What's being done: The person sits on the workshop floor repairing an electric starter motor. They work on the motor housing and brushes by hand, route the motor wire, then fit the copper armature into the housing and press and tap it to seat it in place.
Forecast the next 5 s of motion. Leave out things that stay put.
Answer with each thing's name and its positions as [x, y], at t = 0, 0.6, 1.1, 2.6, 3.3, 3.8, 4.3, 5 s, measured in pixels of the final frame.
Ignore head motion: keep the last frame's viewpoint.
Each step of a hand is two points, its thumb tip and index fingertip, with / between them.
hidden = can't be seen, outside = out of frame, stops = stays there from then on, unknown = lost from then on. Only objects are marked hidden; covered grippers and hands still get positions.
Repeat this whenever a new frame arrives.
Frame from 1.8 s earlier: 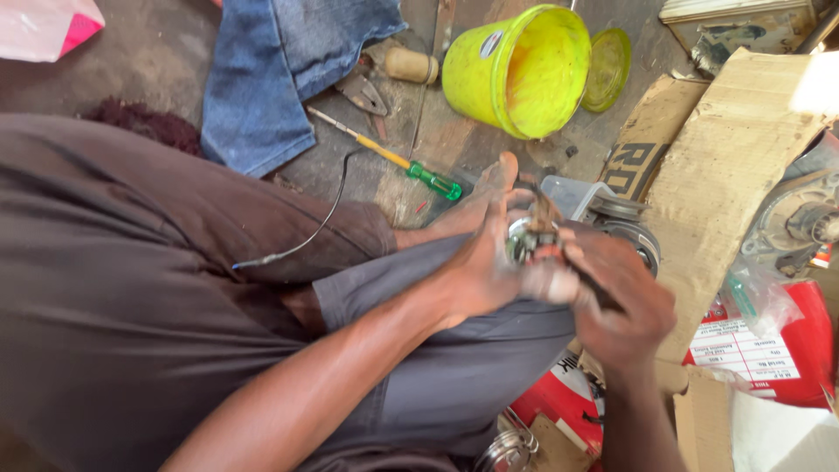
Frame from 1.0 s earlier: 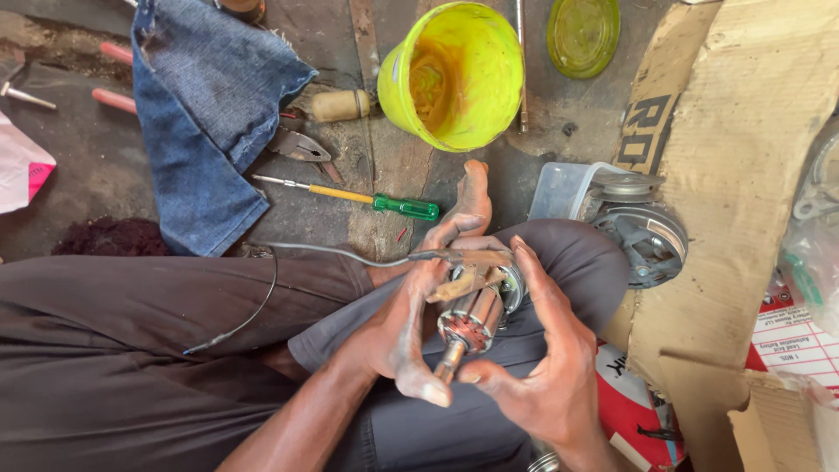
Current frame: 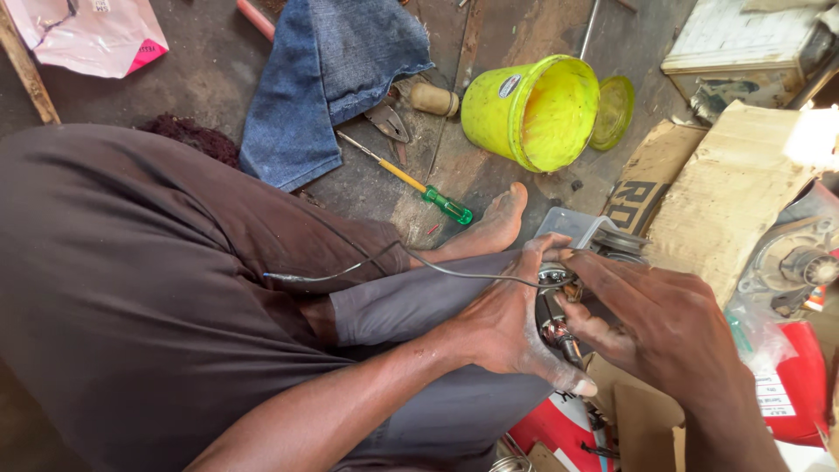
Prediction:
copper-wound motor armature: [556, 321] [554, 314] [536, 310] [497, 245] [390, 217] [492, 233] [472, 265] [465, 297]
round metal motor end housing: [553, 277] [550, 278] [542, 272] [522, 260] [393, 240] [440, 244] [427, 253] [435, 283]
black wire with brush piece: [482, 275] [505, 321] [509, 313] [492, 52] hidden hidden hidden [371, 88]
left hand: [579, 392]/[558, 236] [574, 390]/[558, 235] [528, 385]/[559, 235] [499, 242]/[516, 192] [392, 194]/[379, 179] [452, 214]/[441, 186] [444, 187]/[468, 228] [430, 211]/[462, 269]
right hand: [564, 316]/[574, 258] [597, 285]/[595, 254] [585, 279]/[582, 251] [451, 157]/[484, 35] [426, 195]/[468, 119] [488, 281]/[532, 181] [478, 303]/[519, 236] [469, 344]/[472, 262]

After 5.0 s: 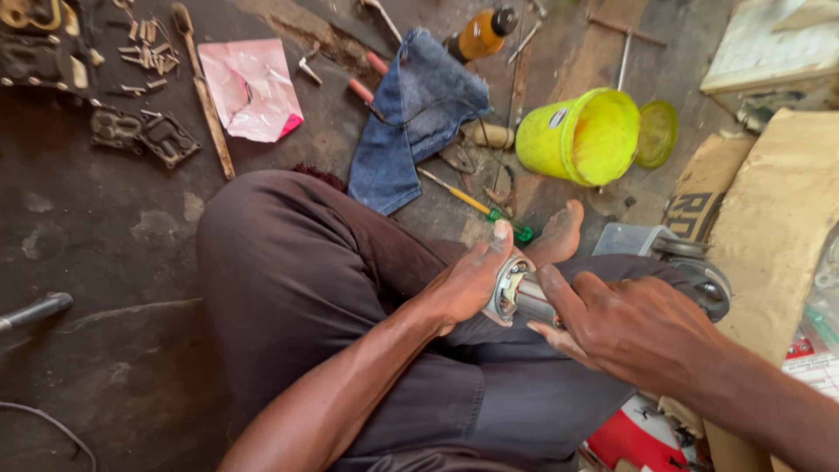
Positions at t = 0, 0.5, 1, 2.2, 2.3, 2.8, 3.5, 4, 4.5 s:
copper-wound motor armature: [535, 299] [533, 289] [536, 281] [423, 202] [421, 193] [452, 182] [467, 202] [464, 198] [446, 181]
round metal motor end housing: [506, 290] [494, 280] [494, 267] [403, 216] [403, 210] [423, 203] [437, 215] [437, 214] [425, 207]
wooden-handled screwdriver: [488, 134] [488, 134] [488, 134] hidden hidden [662, 183] [569, 284] stops
left hand: [499, 225]/[529, 278] [489, 227]/[523, 270] [479, 205]/[538, 244] [339, 161]/[442, 168] [340, 160]/[440, 163] [390, 157]/[453, 154] [414, 164]/[472, 167] [412, 161]/[474, 165] [393, 150]/[460, 160]
right hand: [543, 339]/[539, 265] [519, 316]/[530, 275] [630, 323]/[613, 293] [486, 123]/[486, 105] [484, 129]/[483, 113] [613, 179]/[662, 152] [541, 266]/[552, 246] [547, 255]/[557, 243] [545, 257]/[556, 247]

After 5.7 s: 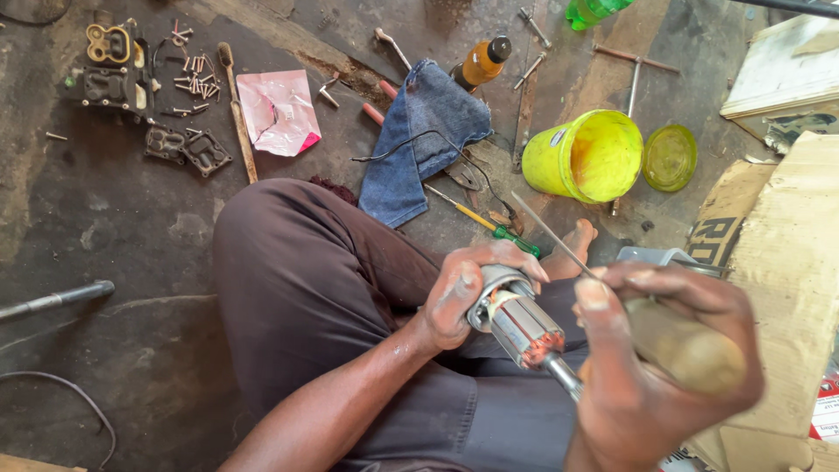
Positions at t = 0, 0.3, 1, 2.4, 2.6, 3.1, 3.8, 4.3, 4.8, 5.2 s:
copper-wound motor armature: [527, 330] [528, 344] [528, 355] [524, 342] [507, 294] [481, 215] [507, 260] [504, 308] [509, 328] [529, 307]
round metal motor end housing: [496, 294] [504, 301] [504, 311] [500, 299] [476, 273] [455, 233] [485, 260] [491, 308] [488, 324] [495, 306]
wooden-handled screwdriver: [655, 330] [711, 357] [670, 366] [704, 351] [600, 258] hidden hidden [469, 239] stops
left hand: [472, 274]/[535, 275] [483, 270]/[545, 283] [489, 272]/[550, 296] [481, 263]/[543, 281] [442, 223]/[519, 254] [410, 183]/[481, 190] [450, 204]/[507, 232] [472, 255]/[512, 290] [476, 270]/[508, 312] [488, 246]/[518, 296]
right hand: [594, 286]/[647, 290] [643, 317]/[684, 303] [610, 326]/[631, 303] [643, 303]/[663, 288] [566, 259]/[583, 235] [506, 251]/[499, 216] [551, 268]/[530, 236] [539, 306]/[535, 284] [498, 348]/[526, 319] [516, 322]/[576, 341]

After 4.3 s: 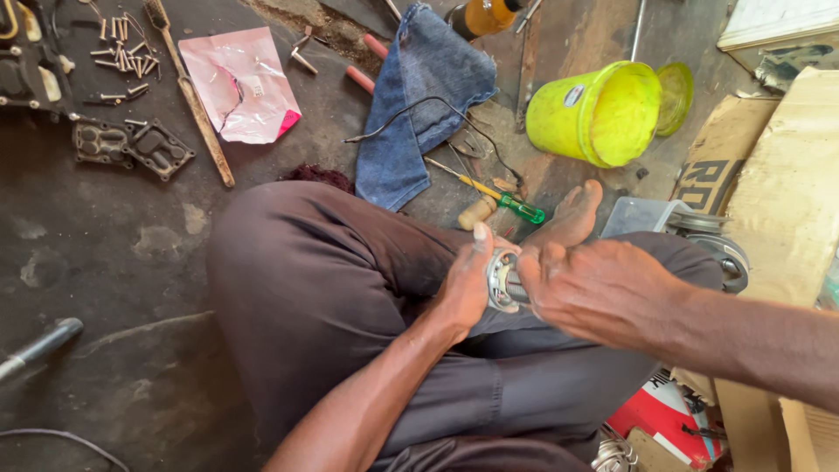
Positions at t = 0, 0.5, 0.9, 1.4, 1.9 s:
copper-wound motor armature: [519, 282] [525, 302] [543, 278] [542, 269] [543, 268]
round metal motor end housing: [501, 279] [502, 298] [508, 279] [499, 273] [500, 273]
left hand: [479, 228]/[519, 256] [487, 245]/[517, 281] [499, 219]/[528, 265] [489, 207]/[529, 252] [491, 202]/[532, 253]
right hand: [561, 282]/[556, 261] [519, 326]/[542, 291] [535, 297]/[590, 307] [641, 289]/[609, 267] [646, 294]/[624, 269]

